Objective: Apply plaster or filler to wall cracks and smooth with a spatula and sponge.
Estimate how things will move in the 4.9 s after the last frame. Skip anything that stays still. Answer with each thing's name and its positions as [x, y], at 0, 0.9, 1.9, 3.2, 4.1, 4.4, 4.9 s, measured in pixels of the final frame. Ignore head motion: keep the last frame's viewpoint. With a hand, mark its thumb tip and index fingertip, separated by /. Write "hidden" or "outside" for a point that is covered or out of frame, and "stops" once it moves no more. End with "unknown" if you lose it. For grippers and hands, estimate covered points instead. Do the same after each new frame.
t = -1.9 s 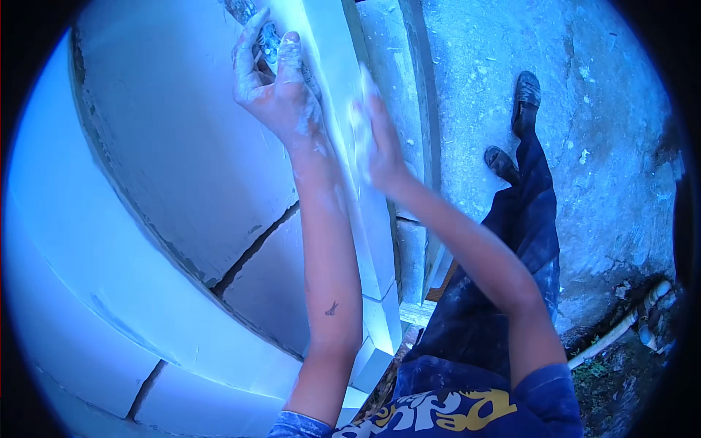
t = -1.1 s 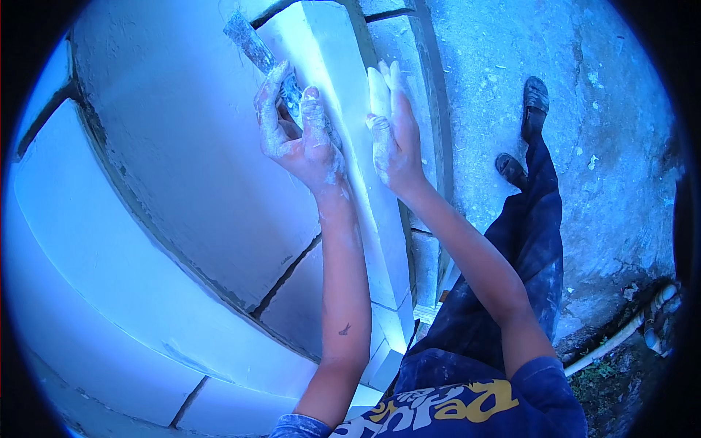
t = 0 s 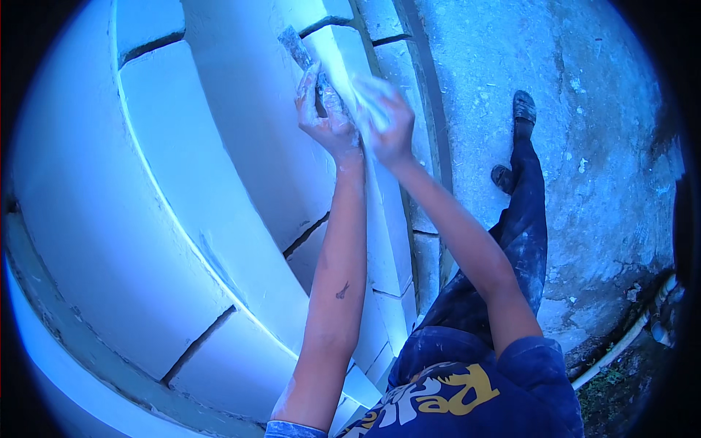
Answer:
plaster-covered metal putty knife: [317, 72] [316, 75] [320, 75] [320, 71] [321, 85] stops
folded white sanding pad: [371, 104] [369, 68] [377, 68] [379, 52] [384, 116] [386, 167] [389, 115]
left hand: [328, 91]/[318, 69] [329, 88]/[320, 67] [325, 89]/[319, 66] [326, 82]/[319, 61] [316, 82]/[316, 60] stops
right hand: [356, 104]/[353, 78] [365, 78]/[359, 56] [370, 79]/[366, 58] [360, 57]/[371, 49] [371, 133]/[370, 106] [375, 162]/[375, 138] [372, 127]/[381, 109]

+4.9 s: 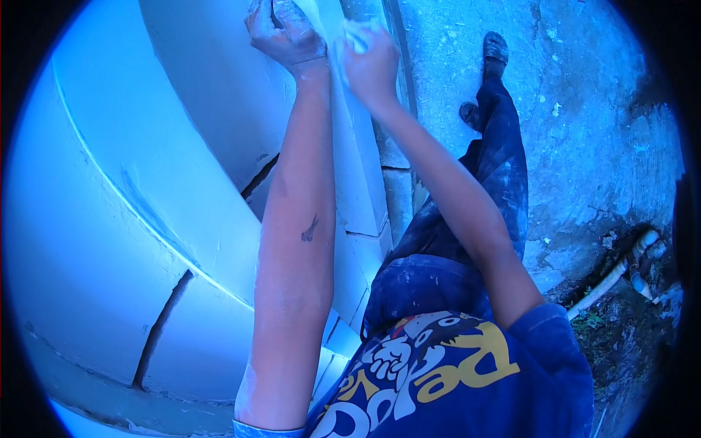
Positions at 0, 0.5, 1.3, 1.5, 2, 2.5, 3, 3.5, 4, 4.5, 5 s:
plaster-covered metal putty knife: [275, 5] [273, 15] hidden hidden hidden hidden [268, 16] [296, 11] [271, 41] [294, 93] [293, 97]
folded white sanding pad: [354, 38] [356, 56] [358, 65] [362, 83] [360, 32] [352, 60] [360, 109] [376, 70] [347, 70] [348, 82] [363, 133]
left hand: outside [273, 1]/outside outside outside outside outside [274, 2]/outside [301, 8]/outside [290, 41]/[266, 18] [320, 108]/[286, 83] [319, 110]/[286, 87]
right hand: [335, 51]/[345, 32] [342, 70]/[343, 50] [346, 79]/[346, 56] [342, 87]/[344, 62] [343, 46]/[349, 33] [341, 69]/[344, 52] [348, 112]/[343, 85] [362, 84]/[359, 57] [334, 86]/[328, 54] [336, 90]/[329, 59] [350, 139]/[346, 111]

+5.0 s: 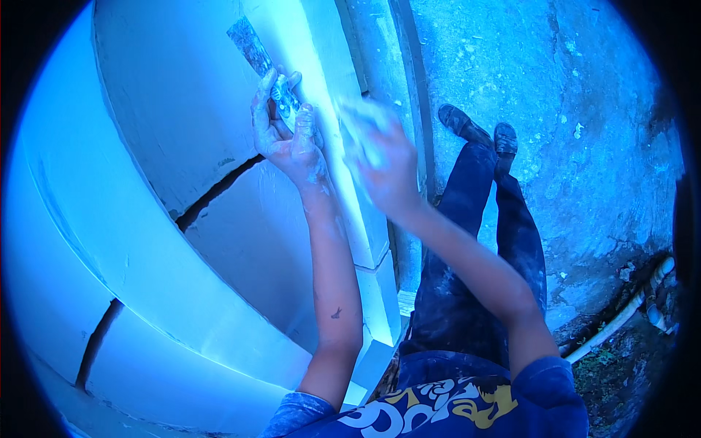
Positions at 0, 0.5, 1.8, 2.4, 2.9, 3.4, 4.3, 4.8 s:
plaster-covered metal putty knife: [278, 88] [271, 84] [275, 81] [274, 80] [417, 186] [390, 128] [398, 139] [425, 195]
folded white sanding pad: [363, 136] [369, 123] [375, 91] [376, 97] [472, 137] [478, 160] [485, 163] [482, 155]
left hand: [309, 105]/[270, 75] [305, 102]/[264, 72] [304, 96]/[268, 67] [304, 96]/[267, 65] [434, 198]/[414, 175] [399, 134]/[392, 116] [397, 146]/[394, 122] [436, 206]/[420, 184]
right hand: [347, 144]/[342, 106] [354, 137]/[350, 103] [364, 103]/[361, 72] [367, 106]/[362, 80] [474, 143]/[468, 125] [483, 165]/[477, 149] [488, 168]/[484, 153] [484, 162]/[482, 142]

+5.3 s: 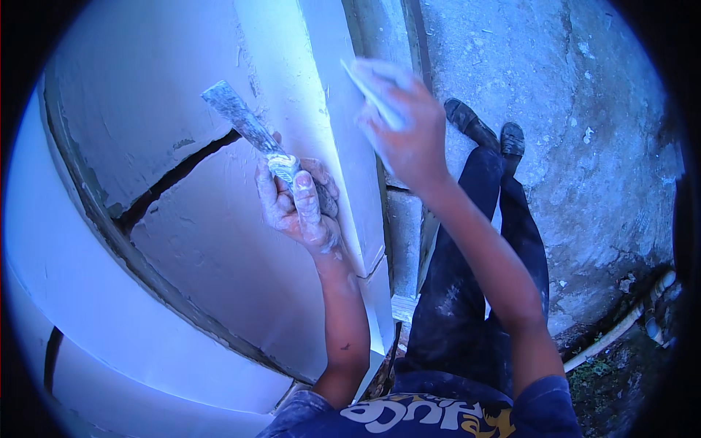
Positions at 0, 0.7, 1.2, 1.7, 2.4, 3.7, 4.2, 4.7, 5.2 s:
folded white sanding pad: [372, 94] [367, 87] [374, 49] [369, 103] [370, 131] [381, 173] [387, 115] [378, 111] [385, 167]
left hand: [305, 172]/[267, 139] [304, 171]/[271, 140] [307, 172]/[275, 138] [302, 175]/[274, 140] [303, 175]/[273, 140] [294, 179]/[268, 143] [294, 173]/[260, 143] stops
right hand: [365, 108]/[358, 67] [357, 94]/[352, 63] [357, 62]/[361, 49] [355, 106]/[354, 84] [353, 120]/[343, 99] [375, 169]/[366, 148] [377, 128]/[370, 112] [386, 122]/[383, 122] [393, 164]/[390, 166]

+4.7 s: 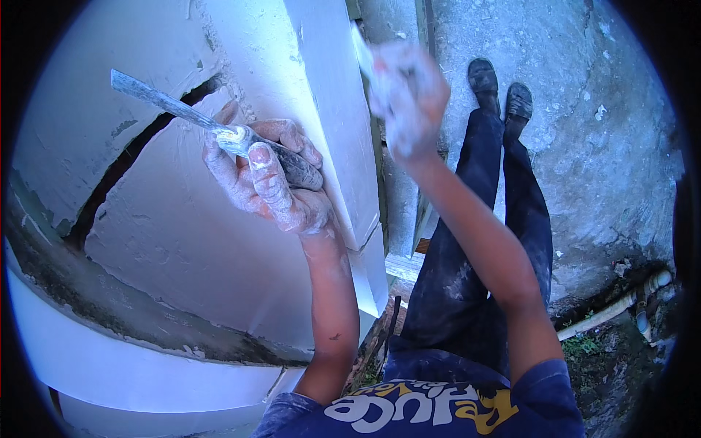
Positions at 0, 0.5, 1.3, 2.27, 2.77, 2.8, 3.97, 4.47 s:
plaster-covered metal putty knife: [232, 138] [229, 137] [395, 196] [386, 183] [376, 140] [375, 137] [368, 120] [374, 158]
folded white sanding pad: [368, 60] [376, 128] [430, 191] [401, 191] [406, 162] [403, 151] [401, 138] [404, 165]
left hand: [251, 153]/[221, 108] [251, 148]/[218, 105] [403, 207]/[389, 179] [410, 205]/[383, 175] unknown
right hand: [378, 74]/[374, 74] [386, 125]/[383, 126] [420, 192]/[411, 172] [395, 186]/[387, 161] [396, 169]/[384, 138] [393, 157]/[379, 127] [396, 152]/[379, 120] [391, 172]/[380, 143]

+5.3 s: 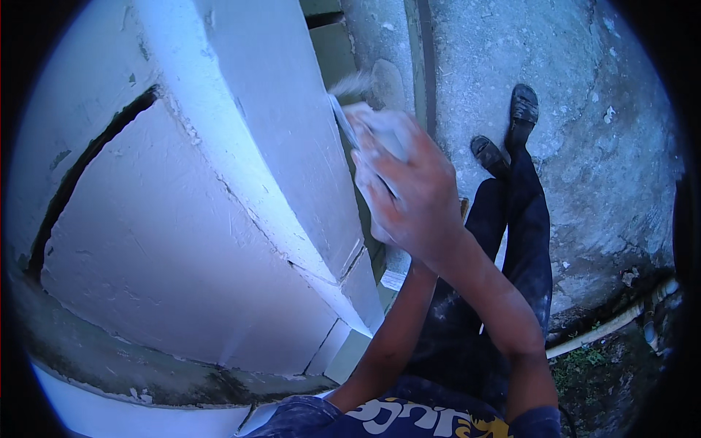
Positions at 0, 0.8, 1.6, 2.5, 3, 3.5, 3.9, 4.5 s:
plaster-covered metal putty knife: [355, 142] [362, 149] [439, 199] [179, 137] [186, 138] [190, 127] [189, 130] [190, 136]
folded white sanding pad: [388, 148] [396, 149] [439, 112] [316, 132] [322, 156] [337, 140] [324, 73] [346, 124]
left hand: [434, 211]/[405, 187] [439, 205]/[409, 180] [440, 239]/[418, 209] [224, 141]/[182, 121] [226, 142]/[195, 127] [237, 138]/[198, 118] [235, 139]/[196, 119] [233, 144]/[195, 124]
right hand: [375, 178]/[361, 141] [379, 187]/[363, 144] [422, 131]/[422, 82] [328, 148]/[289, 91] [336, 176]/[296, 131] [347, 158]/[317, 108] [328, 112]/[300, 49] [363, 144]/[323, 97]

